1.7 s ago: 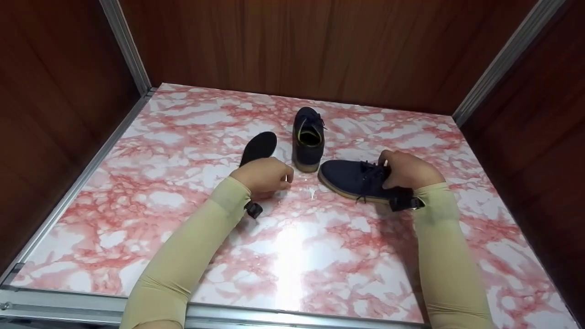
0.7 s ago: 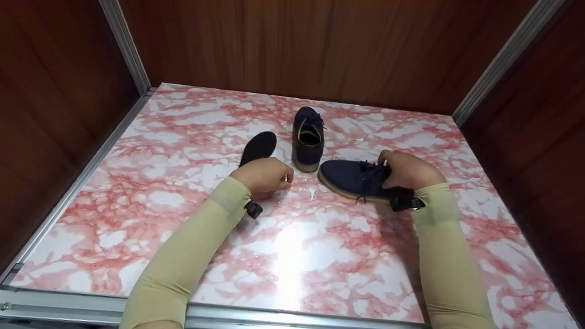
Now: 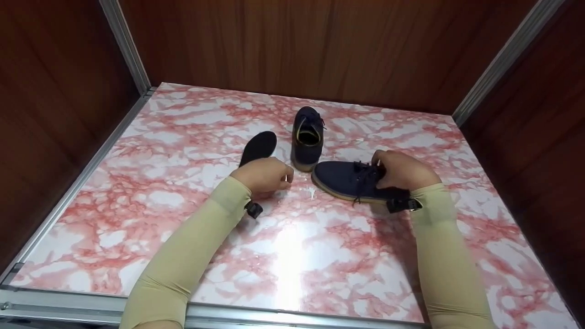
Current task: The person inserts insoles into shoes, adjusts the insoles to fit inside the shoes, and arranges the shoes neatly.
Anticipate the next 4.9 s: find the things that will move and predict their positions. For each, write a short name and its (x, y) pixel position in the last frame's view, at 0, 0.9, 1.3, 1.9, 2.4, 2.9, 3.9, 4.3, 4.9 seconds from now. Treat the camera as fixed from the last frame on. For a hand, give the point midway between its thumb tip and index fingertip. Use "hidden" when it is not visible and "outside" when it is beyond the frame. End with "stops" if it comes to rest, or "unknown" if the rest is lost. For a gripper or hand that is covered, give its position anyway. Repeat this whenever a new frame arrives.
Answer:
navy lace-up shoe: (358, 182) (352, 183) (349, 183) (345, 183) (339, 184) (335, 184) (316, 185) stops
left hand: (294, 182) (294, 182) (294, 182) (295, 182) (290, 183) (294, 170) (312, 174) (312, 175) (308, 177)
right hand: (378, 174) (372, 175) (368, 175) (363, 174) (358, 175) (355, 174) (334, 174) (331, 171) (356, 159)

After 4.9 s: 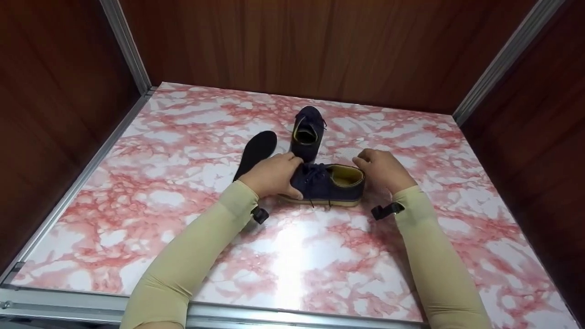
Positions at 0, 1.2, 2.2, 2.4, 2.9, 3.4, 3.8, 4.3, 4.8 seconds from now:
navy lace-up shoe: (314, 185) (298, 188) (293, 188) stops
left hand: (308, 177) (290, 178) (294, 181) (293, 180) (291, 175) (257, 158) (257, 151) (259, 152) (255, 144)
right hand: (356, 158) (365, 170) (364, 173) (364, 173) (364, 173) (364, 176) stops

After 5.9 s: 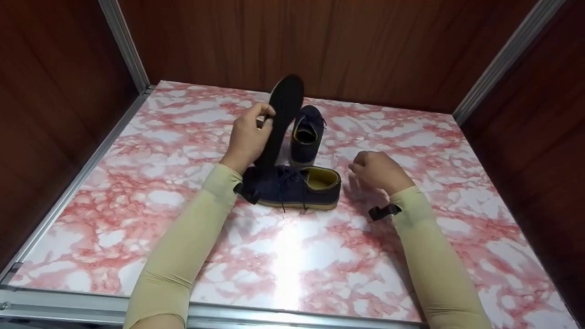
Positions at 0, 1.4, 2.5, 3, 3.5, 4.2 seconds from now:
black insole: (278, 123) (312, 137) (321, 144) (327, 150) (333, 152) (332, 152)
left hand: (278, 114) (308, 129) (313, 137) (317, 144) (321, 154) (325, 146)
right hand: (356, 165) (341, 152) (341, 148) (341, 143) (338, 146) (337, 155)

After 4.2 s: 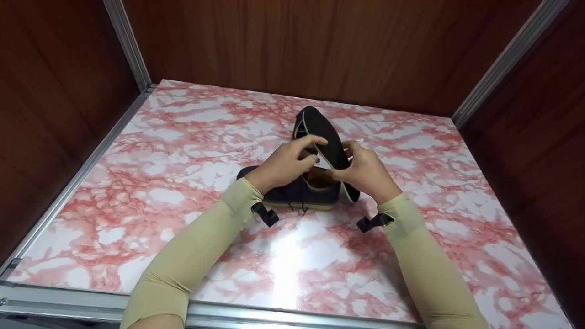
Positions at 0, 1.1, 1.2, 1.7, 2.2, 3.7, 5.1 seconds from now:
left hand: (326, 147) (309, 131) (310, 132) (312, 137) (311, 136) (313, 177) (302, 182)
right hand: (337, 156) (338, 157) (337, 156) (336, 156) (341, 155) (342, 164) (347, 164)

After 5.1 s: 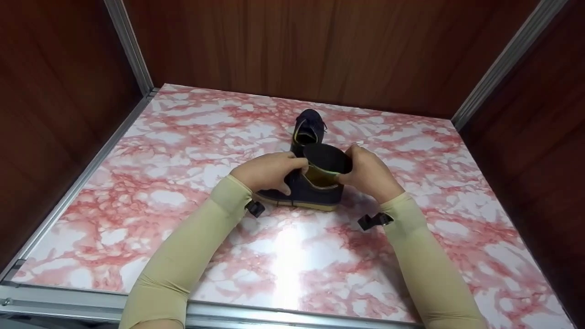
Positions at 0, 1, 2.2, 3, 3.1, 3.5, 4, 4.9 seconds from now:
black insole: (339, 163) (357, 160) (365, 169) (355, 171) (354, 171) (352, 172) stops

